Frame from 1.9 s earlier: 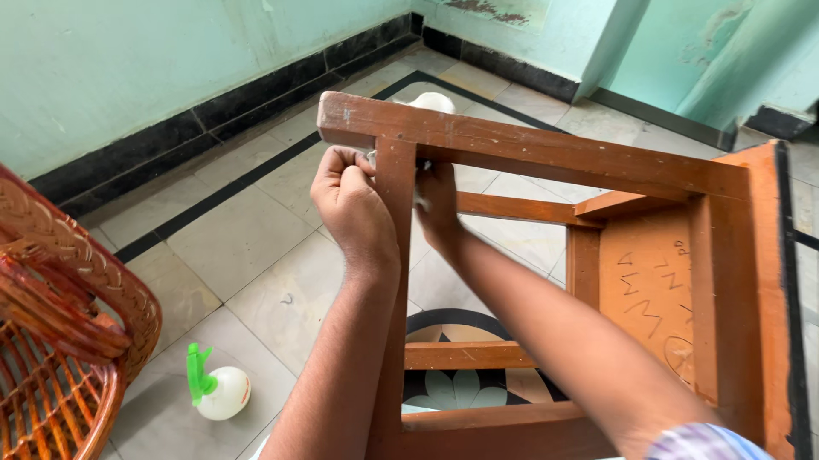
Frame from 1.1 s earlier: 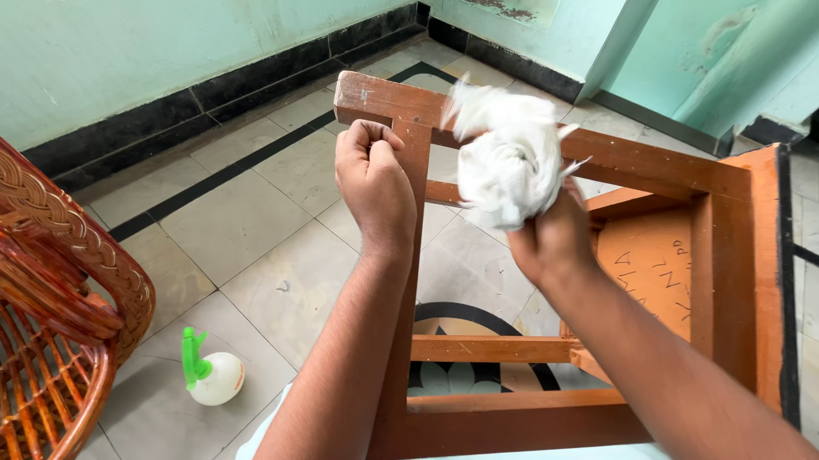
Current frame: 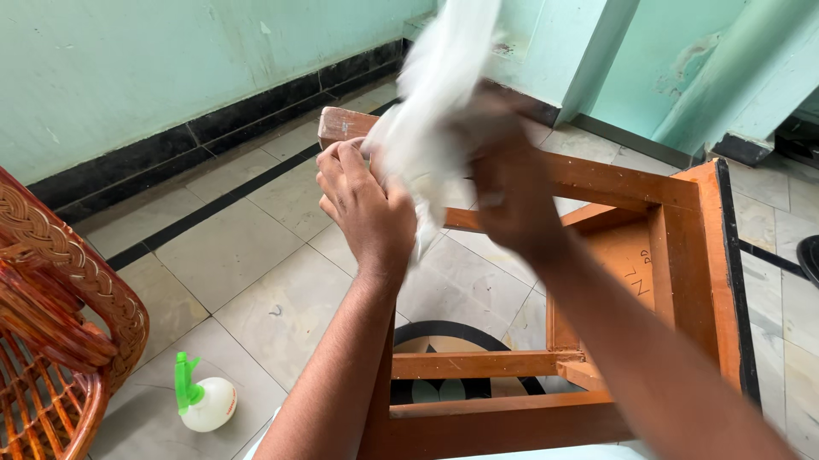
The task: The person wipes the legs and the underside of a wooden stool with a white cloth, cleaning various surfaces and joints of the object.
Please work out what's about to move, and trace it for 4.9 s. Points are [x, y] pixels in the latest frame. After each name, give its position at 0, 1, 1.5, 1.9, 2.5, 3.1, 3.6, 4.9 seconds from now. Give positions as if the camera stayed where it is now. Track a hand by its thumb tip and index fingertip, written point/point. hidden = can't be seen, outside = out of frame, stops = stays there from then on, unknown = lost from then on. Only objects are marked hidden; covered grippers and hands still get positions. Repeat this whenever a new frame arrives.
wooden stool: [544, 287] [515, 281] [516, 272] [517, 276] [522, 274] [525, 257] [512, 245] [488, 258]
white cloth: [433, 109] [415, 38] outside [603, 54] [582, 113] [519, 327] [513, 311] [526, 213]
left hand: [382, 178]/[366, 142] [385, 183]/[377, 148] [383, 185]/[376, 149] [383, 183]/[374, 148] [387, 182]/[382, 152] [406, 190]/[398, 138] [401, 179]/[402, 125] [490, 213]/[472, 159]
right hand: [471, 152]/[462, 121] [528, 30]/[517, 34] [529, 62]/[533, 35] unknown

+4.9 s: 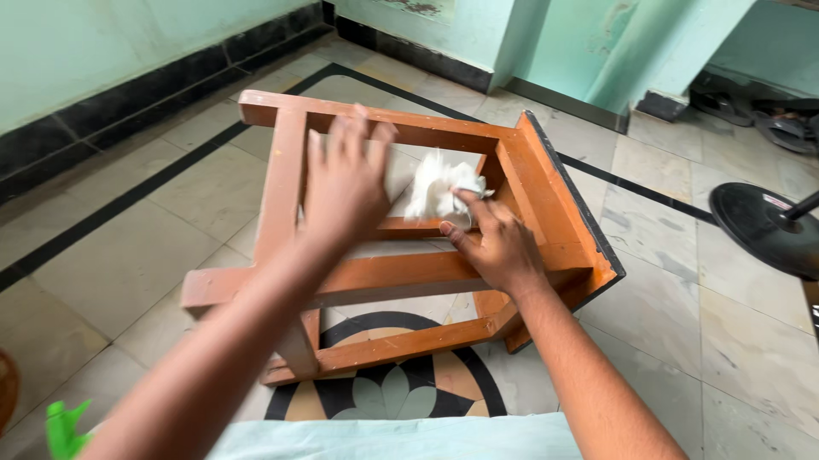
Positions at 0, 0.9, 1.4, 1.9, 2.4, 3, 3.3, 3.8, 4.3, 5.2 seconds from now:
wooden stool: [416, 236] [410, 249] [416, 230] [417, 250] [410, 165] [407, 173] [408, 171] [408, 185] [404, 202] [409, 234]
white cloth: [443, 187] [414, 349] [420, 310] [418, 322] [425, 210] [425, 201] [431, 195] [443, 231] [451, 249] [453, 266]
left hand: [408, 189]/[380, 129] [395, 382]/[393, 348] [370, 367]/[360, 339] [369, 388]/[352, 357] [360, 262]/[356, 212] [396, 278]/[375, 189] [374, 271]/[356, 245] [376, 279]/[357, 258] [381, 302]/[358, 288] [377, 318]/[353, 289]
right hand: [443, 226]/[454, 195] [426, 397]/[431, 330] [451, 352]/[425, 310] [466, 374]/[441, 312] [458, 268]/[441, 202] [438, 267]/[449, 190] [458, 267]/[446, 191] [468, 272]/[447, 214] [473, 285]/[450, 233] [475, 307]/[452, 249]

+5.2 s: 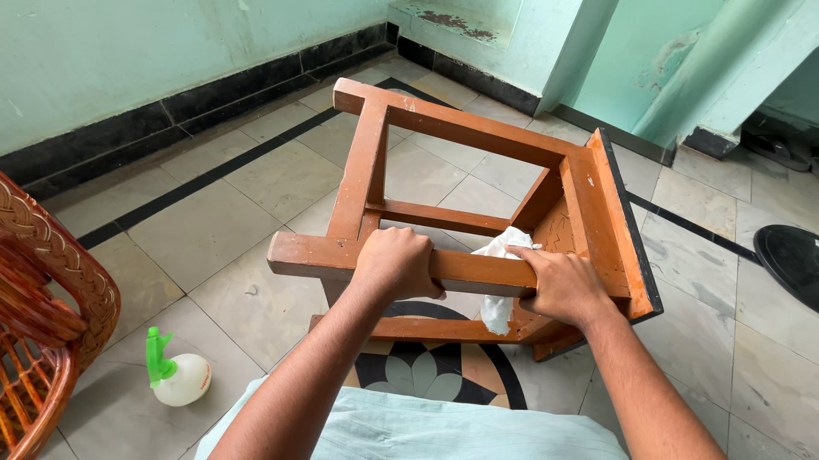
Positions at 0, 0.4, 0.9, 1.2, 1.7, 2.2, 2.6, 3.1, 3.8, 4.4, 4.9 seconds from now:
white cloth: [505, 262] [501, 260] [500, 263] [499, 262] [535, 207] [464, 256] [563, 262] [560, 270] [556, 256] [583, 232] [581, 207]
left hand: [433, 297]/[414, 269] [432, 299]/[414, 266] [431, 301]/[412, 260] [432, 302]/[411, 263] [434, 300]/[411, 266] [434, 278]/[415, 261] [441, 297]/[417, 263] [443, 296]/[418, 262] [448, 295]/[423, 261] [445, 296]/[421, 264] [490, 277]/[484, 190]
right hand: [522, 302]/[505, 245] [526, 302]/[505, 247] [524, 304]/[506, 249] [526, 305]/[503, 249] [545, 228]/[558, 198] [451, 284]/[466, 253] [544, 262]/[561, 256] [567, 292]/[569, 262] [542, 268]/[540, 259] [584, 245]/[595, 225] [590, 225]/[581, 208]

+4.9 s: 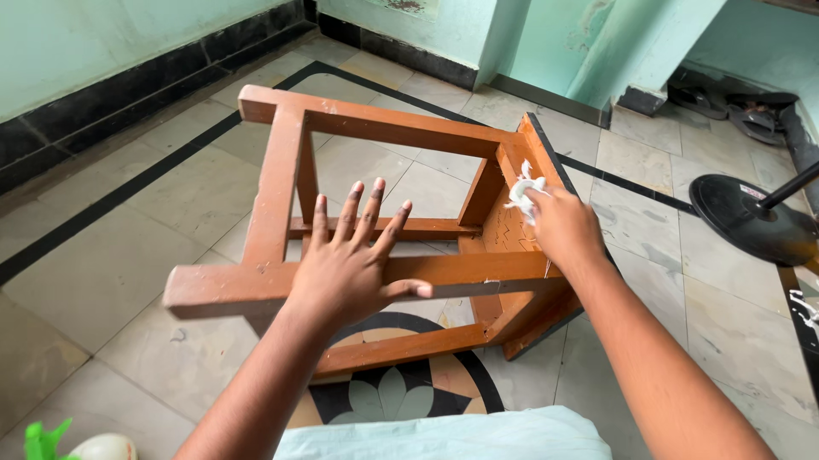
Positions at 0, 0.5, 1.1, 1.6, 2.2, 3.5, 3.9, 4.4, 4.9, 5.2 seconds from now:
wooden stool: [403, 230] [403, 230] [396, 224] [384, 220] [389, 222] [419, 241] [421, 242] [414, 245] [404, 243] [408, 240]
white cloth: [526, 194] [515, 167] [511, 163] [545, 226] [498, 127] [540, 221] [545, 223] [475, 255] [591, 261] [496, 263]
left hand: [438, 293]/[419, 193] [518, 210]/[511, 136] [518, 205]/[496, 132] [517, 215]/[497, 143] [508, 222]/[486, 151] [500, 279]/[494, 277] [391, 190]/[398, 158] [380, 218]/[364, 234] [376, 221]/[359, 237] [373, 222]/[356, 240]
right hand: [538, 213]/[526, 195] [529, 188]/[524, 179] [532, 182]/[517, 161] [565, 245]/[546, 220] [514, 147]/[501, 124] [559, 239]/[545, 217] [563, 244]/[544, 221] [495, 277]/[484, 250] [596, 273]/[598, 242] [518, 285]/[506, 259]

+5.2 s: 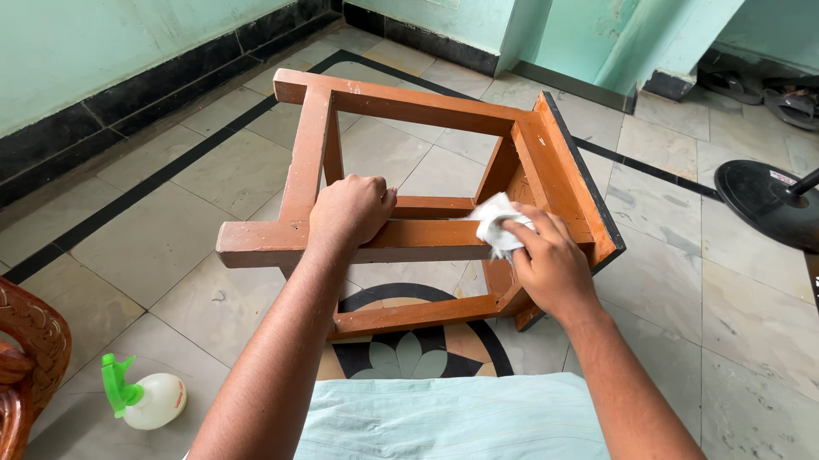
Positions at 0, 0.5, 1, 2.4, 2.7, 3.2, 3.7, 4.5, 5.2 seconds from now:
white cloth: [499, 225] [458, 247] [511, 228] [451, 249] [541, 225] [515, 239] [488, 228] [495, 236] [563, 217]
left hand: [392, 187]/[377, 205] [393, 188]/[376, 205] [396, 187]/[379, 199] [416, 190]/[398, 144] [415, 191]/[397, 145] [413, 193]/[394, 149] [409, 193]/[388, 156] stops
right hand: [517, 244]/[508, 222] [459, 271]/[455, 257] [510, 258]/[506, 219] [466, 260]/[458, 253] [554, 221]/[549, 212] [521, 261]/[521, 230] [476, 266]/[488, 235] [504, 259]/[495, 240] [564, 222]/[569, 195]

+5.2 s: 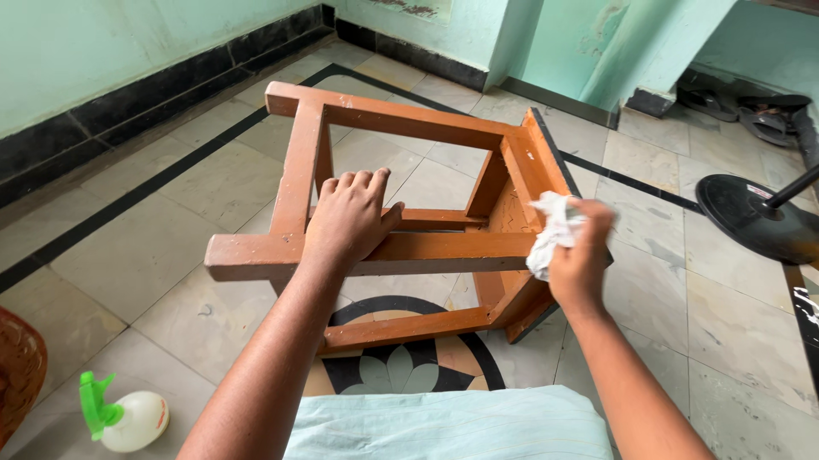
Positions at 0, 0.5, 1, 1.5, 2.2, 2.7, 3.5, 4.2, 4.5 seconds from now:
white cloth: [553, 231] [500, 229] [469, 190] [404, 223] [334, 241] [384, 244] [366, 253] [454, 255] [262, 259]
left hand: [400, 203]/[381, 172] [400, 200]/[384, 169] [423, 213]/[407, 151] [407, 239]/[397, 211] [345, 243]/[335, 235] [391, 259]/[381, 247] [366, 274]/[398, 255] [455, 287]/[478, 271] [289, 273]/[295, 250]
right hand: [554, 237]/[559, 210] [491, 222]/[496, 225] [491, 171]/[480, 172] [455, 209]/[465, 231] [459, 214]/[471, 238] [452, 215]/[463, 234] [457, 216]/[463, 234] [462, 215]/[471, 237] [459, 218]/[470, 244]

